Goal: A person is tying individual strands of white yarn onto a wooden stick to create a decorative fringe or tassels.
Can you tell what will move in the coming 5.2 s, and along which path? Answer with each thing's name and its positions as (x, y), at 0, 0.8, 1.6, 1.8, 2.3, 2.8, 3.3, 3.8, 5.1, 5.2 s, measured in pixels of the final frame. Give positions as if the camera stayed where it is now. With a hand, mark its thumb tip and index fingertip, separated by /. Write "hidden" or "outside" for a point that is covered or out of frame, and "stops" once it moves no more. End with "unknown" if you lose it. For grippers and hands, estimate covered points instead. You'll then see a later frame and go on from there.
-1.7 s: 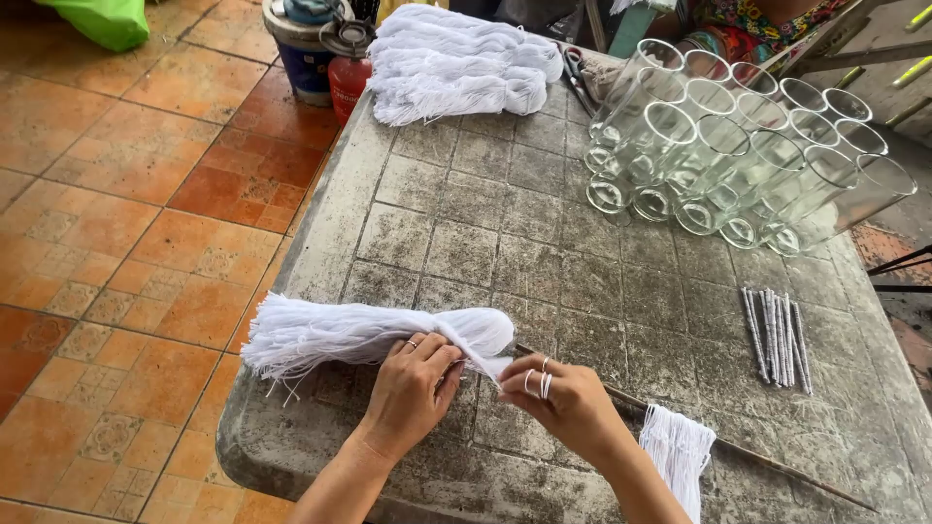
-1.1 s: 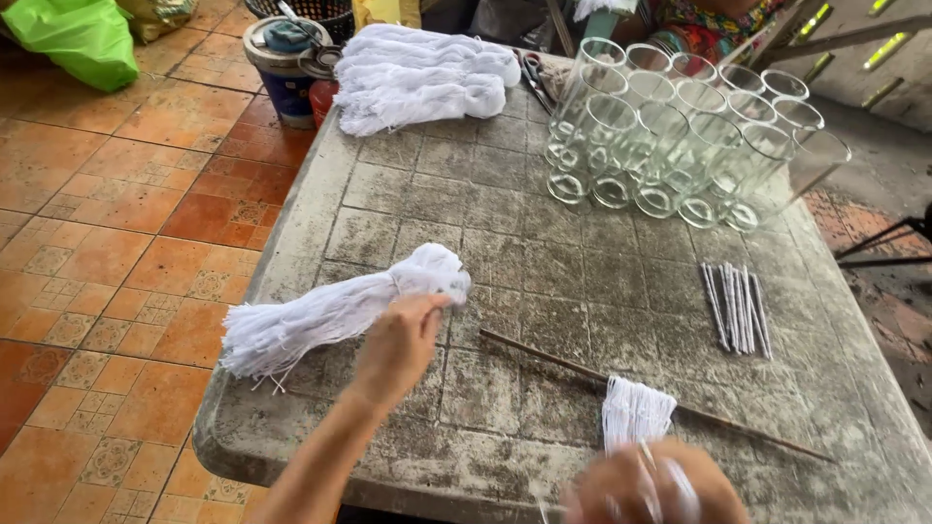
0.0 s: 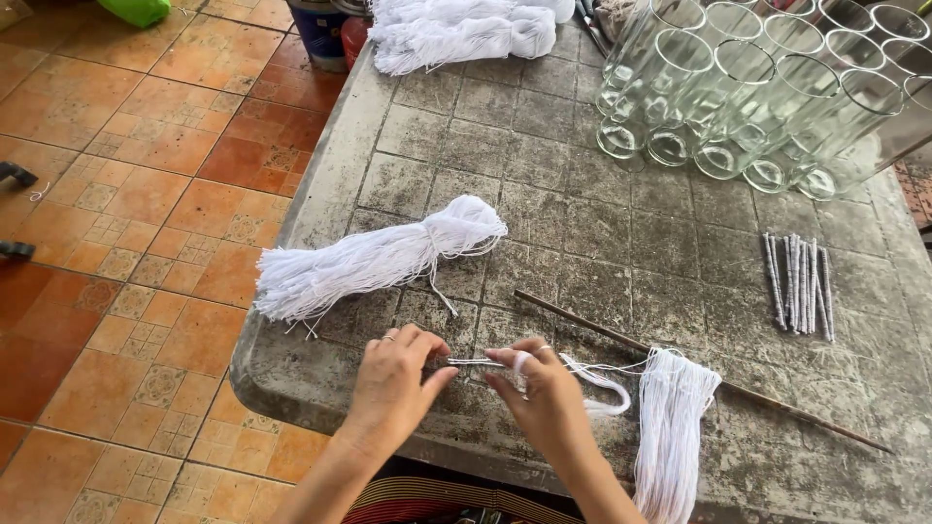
small bunch of knotted white strands: (604, 396) (656, 390) (573, 353) (603, 391) (573, 424) (575, 426) (573, 425) (569, 423) (579, 428) (578, 429)
single white yarn strand: (481, 362) (595, 335) (544, 371) (536, 367) (520, 388) (578, 369) (571, 364) (608, 386) (565, 371) (570, 375)
left hand: (452, 374)/(444, 354) (455, 345)/(470, 344) (542, 407)/(547, 419) (548, 373)/(557, 375) (564, 381)/(567, 365) (568, 375)/(563, 370) (568, 367)/(559, 368) (560, 363)/(559, 365) (554, 370)/(552, 371) (563, 381)/(559, 376)
right hand: (491, 381)/(492, 355) (725, 344)/(730, 346) (531, 369)/(527, 351) (556, 403)/(553, 384) (571, 384)/(573, 372) (570, 374)/(572, 365) (570, 378)/(556, 371) (661, 359)/(614, 355) (576, 377)/(556, 362) (562, 381)/(547, 357)

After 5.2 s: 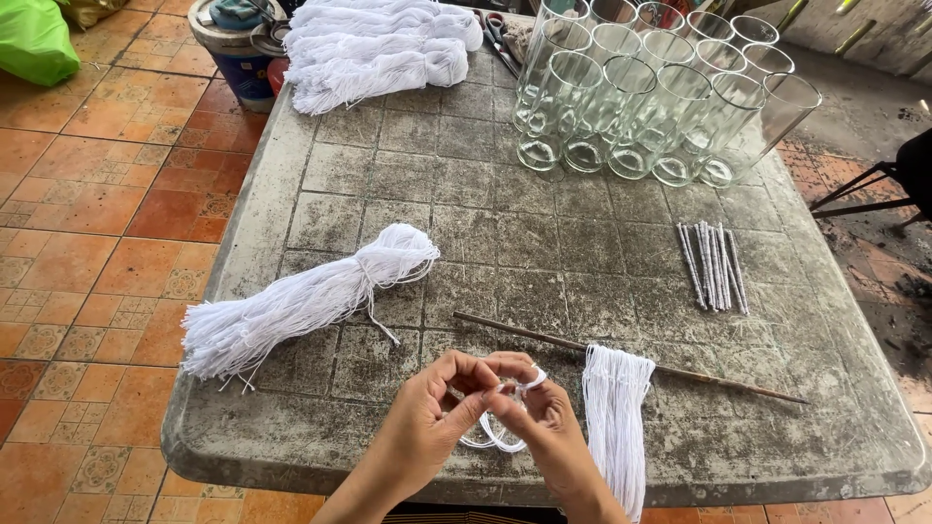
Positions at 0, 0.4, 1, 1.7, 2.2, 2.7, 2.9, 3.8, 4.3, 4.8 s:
tied bundle of white yarn: (309, 300) (309, 300) (309, 300) (309, 300) (284, 305) (285, 300) (292, 299) (283, 298) (283, 299) (292, 298)
small bunch of knotted white strands: (513, 442) (509, 411) (559, 398) (469, 341) (412, 322) (419, 320) (417, 320) (421, 321) (411, 321) (702, 433)
single white yarn strand: (499, 390) (497, 390) (587, 376) hidden hidden hidden hidden hidden hidden hidden
single white yarn strand: hidden hidden hidden hidden hidden hidden hidden hidden (392, 290) (440, 392)
left hand: (493, 397)/(490, 393) (486, 382)/(484, 380) (526, 424)/(519, 424) (388, 304)/(386, 315) (366, 265)/(365, 257) (364, 262)/(365, 254) (382, 273)/(371, 266) (382, 273)/(373, 263) (376, 270)/(386, 266) (407, 305)/(406, 308)
right hand: (491, 398)/(478, 376) (482, 416)/(484, 413) (655, 330)/(623, 316) (597, 293)/(581, 298) (389, 269)/(385, 255) (395, 257)/(405, 255) (388, 262)/(389, 251) (384, 266)/(392, 259) (408, 306)/(414, 307) (579, 452)/(598, 403)

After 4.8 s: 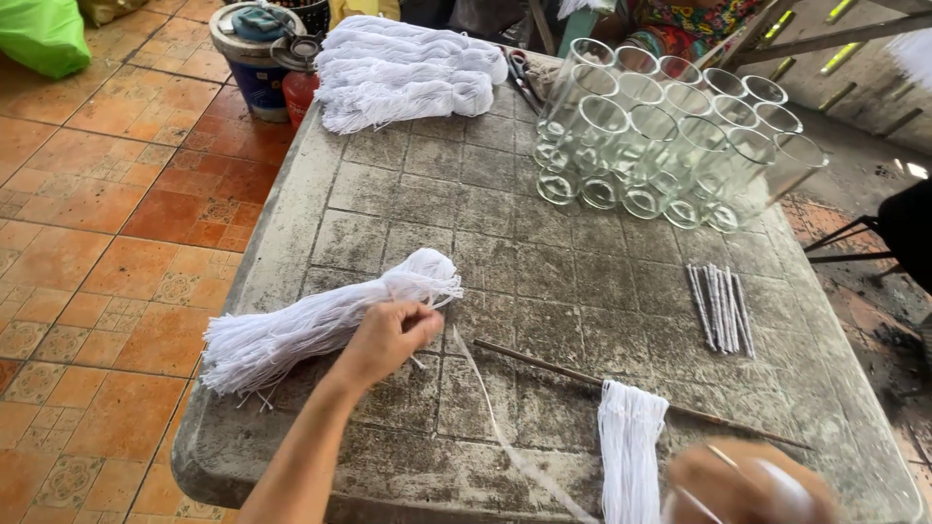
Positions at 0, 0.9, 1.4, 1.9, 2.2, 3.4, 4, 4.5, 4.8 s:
small bunch of knotted white strands: (772, 488) (582, 422) (575, 428) (574, 428) (550, 431) (575, 462) (613, 441) (555, 468) (561, 461)
single white yarn strand: (495, 429) (523, 413) (507, 423) (507, 425) (490, 432) (538, 406) (524, 448) (506, 438) (567, 426)
left hand: (442, 334)/(440, 336) (445, 407)/(446, 440) (418, 429)/(408, 420) (411, 442)/(402, 435) (454, 438)/(452, 433) (498, 405)/(502, 391) (535, 450)/(543, 450) (555, 430)/(551, 410) (575, 466)/(561, 453)
right hand: (640, 499)/(660, 450) (626, 386)/(618, 382) (623, 392)/(618, 391) (606, 403)/(600, 389) (508, 450)/(498, 422) (590, 408)/(578, 386) (541, 447)/(533, 441) (558, 425)/(565, 431) (567, 411)/(571, 412)

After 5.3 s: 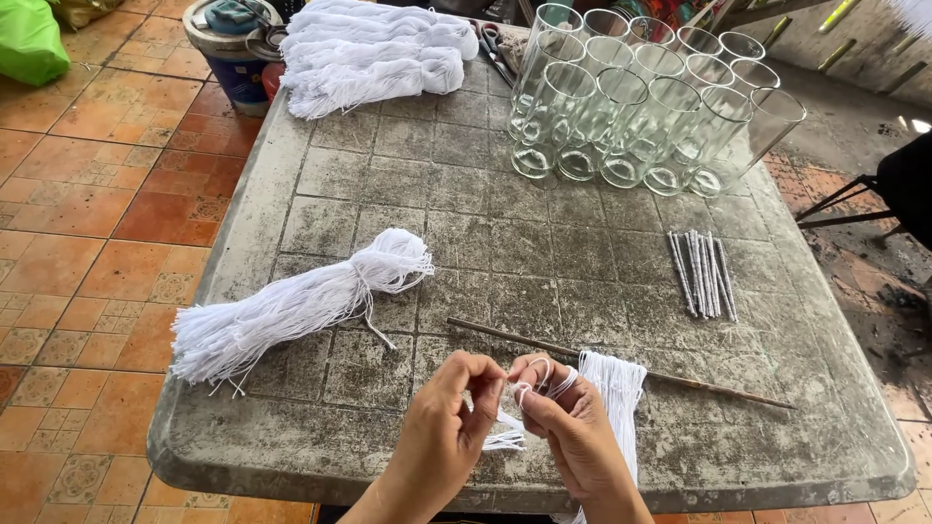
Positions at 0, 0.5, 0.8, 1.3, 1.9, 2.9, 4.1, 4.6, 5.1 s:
small bunch of knotted white strands: (507, 435) (504, 433) (504, 434) (492, 430) (497, 428) (490, 432) (498, 438) (487, 439) (537, 392)
single white yarn strand: (517, 390) (514, 389) (514, 382) (501, 388) (494, 383) (506, 392) (495, 397) (497, 392) (517, 366)
left hand: (503, 389)/(502, 391) (504, 396)/(502, 392) (505, 394)/(499, 401) (489, 383)/(492, 395) (466, 367)/(474, 380) (492, 373)/(487, 385) (495, 399)/(483, 403) (484, 395)/(478, 393) (514, 397)/(505, 387)
right hand: (519, 393)/(522, 391) (517, 398)/(517, 395) (517, 389)/(515, 395) (510, 390)/(519, 399) (519, 390)/(517, 398) (523, 401)/(510, 398) (500, 409)/(500, 405) (514, 394)/(514, 421) (585, 365)/(498, 338)

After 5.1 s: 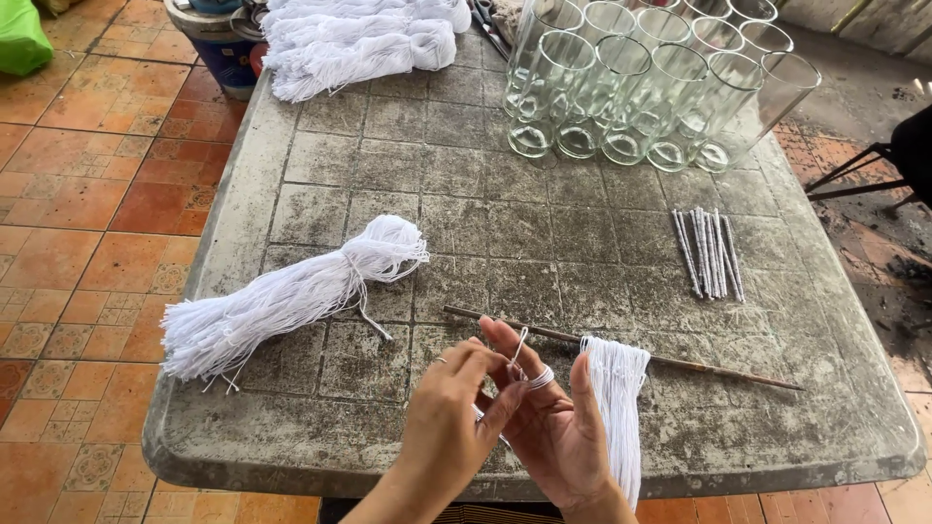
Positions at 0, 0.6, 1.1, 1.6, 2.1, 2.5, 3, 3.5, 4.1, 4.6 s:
small bunch of knotted white strands: (539, 381) (511, 409) (468, 356) (452, 343) (444, 343) (443, 343) (446, 336) (521, 423) (585, 403) (572, 408)
single white yarn strand: hidden hidden hidden hidden hidden (415, 272) (416, 264) (449, 460) (509, 377) (452, 375)
left hand: (515, 385)/(505, 376) (535, 449)/(525, 397) (371, 271)/(364, 266) (361, 267)/(373, 252) (363, 268)/(375, 255) (368, 270)/(380, 262) (380, 269)/(391, 251) (423, 278)/(447, 262) (411, 380)/(416, 359) (420, 386)/(425, 365)
right hand: (588, 352)/(496, 326) (557, 361)/(556, 388) (545, 307)/(530, 310) (430, 280)/(431, 270) (418, 276)/(422, 273) (414, 264)/(426, 268) (440, 263)/(440, 264) (532, 367)/(542, 371) (645, 365)/(646, 358) (459, 393)/(463, 386)

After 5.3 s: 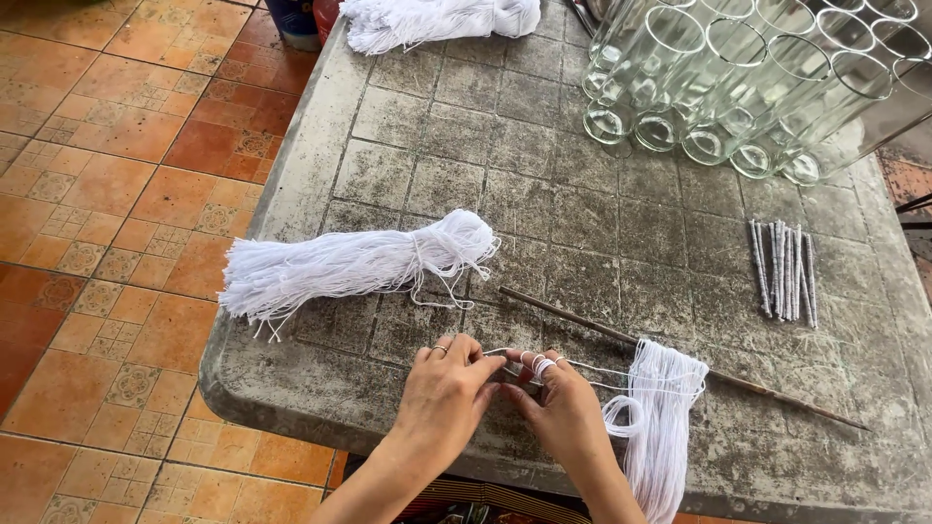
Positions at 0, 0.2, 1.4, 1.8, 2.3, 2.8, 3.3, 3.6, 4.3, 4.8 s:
small bunch of knotted white strands: (622, 416) (624, 416) (632, 404) (650, 395) (685, 408) (628, 354) (579, 427) (581, 404) (580, 413) (561, 406)
single white yarn strand: (510, 364) (509, 367) (536, 373) (610, 371) (577, 351) (557, 369) (492, 409) (527, 379) (599, 358) (573, 368)
left hand: (491, 384)/(492, 360) (485, 375)/(477, 367) (491, 350)/(506, 326) (542, 405)/(558, 412) (485, 344)/(486, 338) (544, 412)/(540, 426) (582, 393)/(592, 375) (609, 460)/(587, 461) (599, 375)/(597, 367) (559, 357)/(561, 371)
right hand: (503, 390)/(510, 352) (505, 391)/(512, 350) (514, 388)/(516, 378) (688, 356)/(692, 375) (824, 385)/(787, 388) (558, 362)/(559, 358) (588, 389)/(586, 384) (590, 367)/(593, 362) (596, 373)/(592, 373) (585, 366)/(592, 379)

